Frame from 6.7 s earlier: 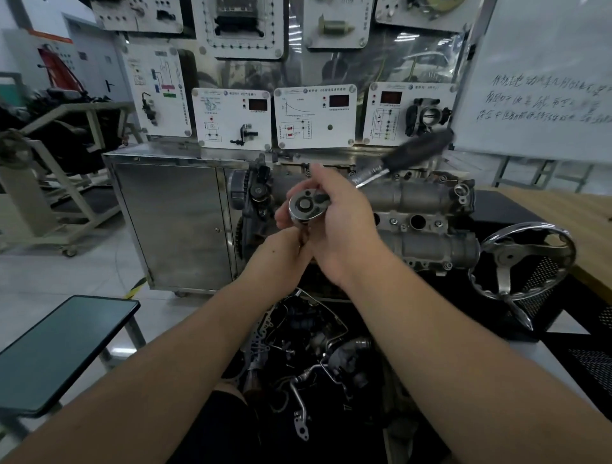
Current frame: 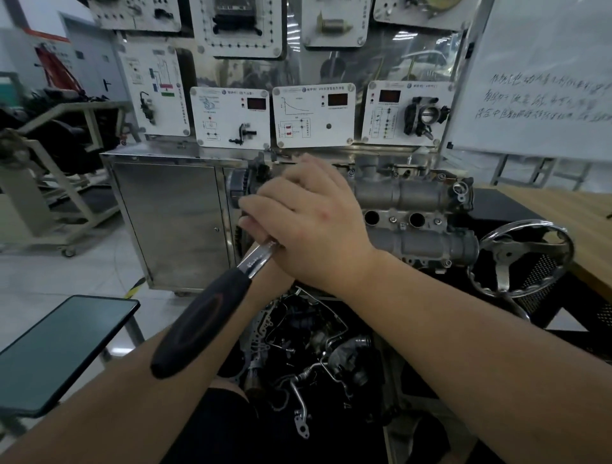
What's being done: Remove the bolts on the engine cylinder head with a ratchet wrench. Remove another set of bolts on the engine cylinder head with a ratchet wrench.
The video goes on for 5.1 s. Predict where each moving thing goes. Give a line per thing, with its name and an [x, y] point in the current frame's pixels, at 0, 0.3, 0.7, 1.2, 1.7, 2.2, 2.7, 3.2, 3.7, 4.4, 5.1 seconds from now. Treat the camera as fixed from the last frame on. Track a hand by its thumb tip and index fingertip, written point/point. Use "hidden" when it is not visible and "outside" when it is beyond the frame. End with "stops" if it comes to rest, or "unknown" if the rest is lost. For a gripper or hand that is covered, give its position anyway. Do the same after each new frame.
ratchet wrench with black handle: [241, 275] [360, 225] [321, 144] [286, 150] [306, 145] [352, 156] [405, 182] outside outside outside outside
small metal bolt: hidden hidden hidden [304, 253] [301, 253] [305, 248] [336, 244] [523, 261] outside outside hidden
right hand: [274, 215]/[261, 206] [279, 186]/[256, 187] [285, 190]/[286, 193] [262, 184]/[273, 204] [280, 176]/[294, 199] [323, 183]/[333, 201] [374, 205]/[380, 223] [564, 225]/[573, 242] outside outside [578, 173]/[589, 188]

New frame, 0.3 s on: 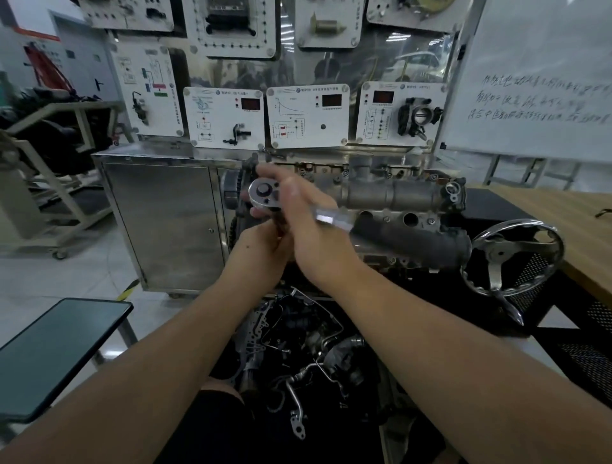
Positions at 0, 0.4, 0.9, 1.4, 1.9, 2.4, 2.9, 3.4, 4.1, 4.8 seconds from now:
ratchet wrench with black handle: [354, 226] [314, 144] [280, 151] [299, 146] [345, 156] [398, 183] [601, 197] outside outside outside
small metal bolt: hidden hidden [299, 254] [296, 254] [300, 249] [330, 244] [514, 260] outside outside hidden
left hand: [300, 234]/[295, 245] [316, 238]/[301, 258] [296, 266]/[295, 256] [286, 250]/[296, 249] [294, 249]/[300, 250] [317, 252]/[322, 245] [496, 270]/[507, 260] outside outside [500, 259]/[496, 263]
right hand: [273, 187]/[250, 188] [278, 191]/[280, 194] [255, 185]/[267, 205] [273, 177]/[287, 200] [316, 183]/[327, 202] [367, 206]/[373, 223] [553, 224]/[562, 241] outside outside [566, 173]/[577, 188]

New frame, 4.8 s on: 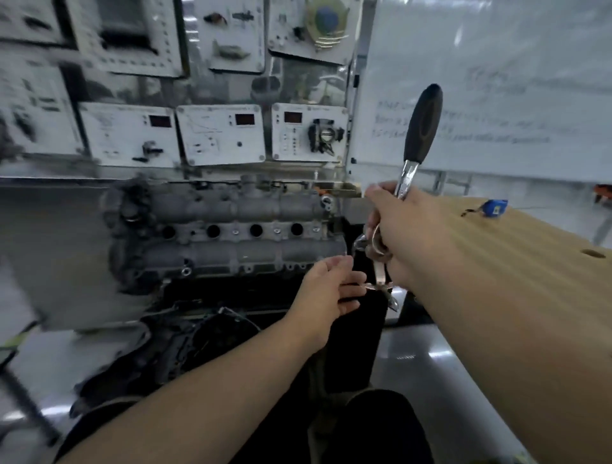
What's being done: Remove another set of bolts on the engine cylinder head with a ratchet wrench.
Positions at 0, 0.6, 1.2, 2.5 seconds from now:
ratchet wrench with black handle: [409, 170] [274, 190] [268, 204] [278, 211]
left hand: [349, 258]/[350, 262] [243, 279]/[246, 276] stops
right hand: [369, 186]/[371, 198] [235, 204]/[236, 218] [233, 213]/[230, 235] [245, 219]/[241, 240]

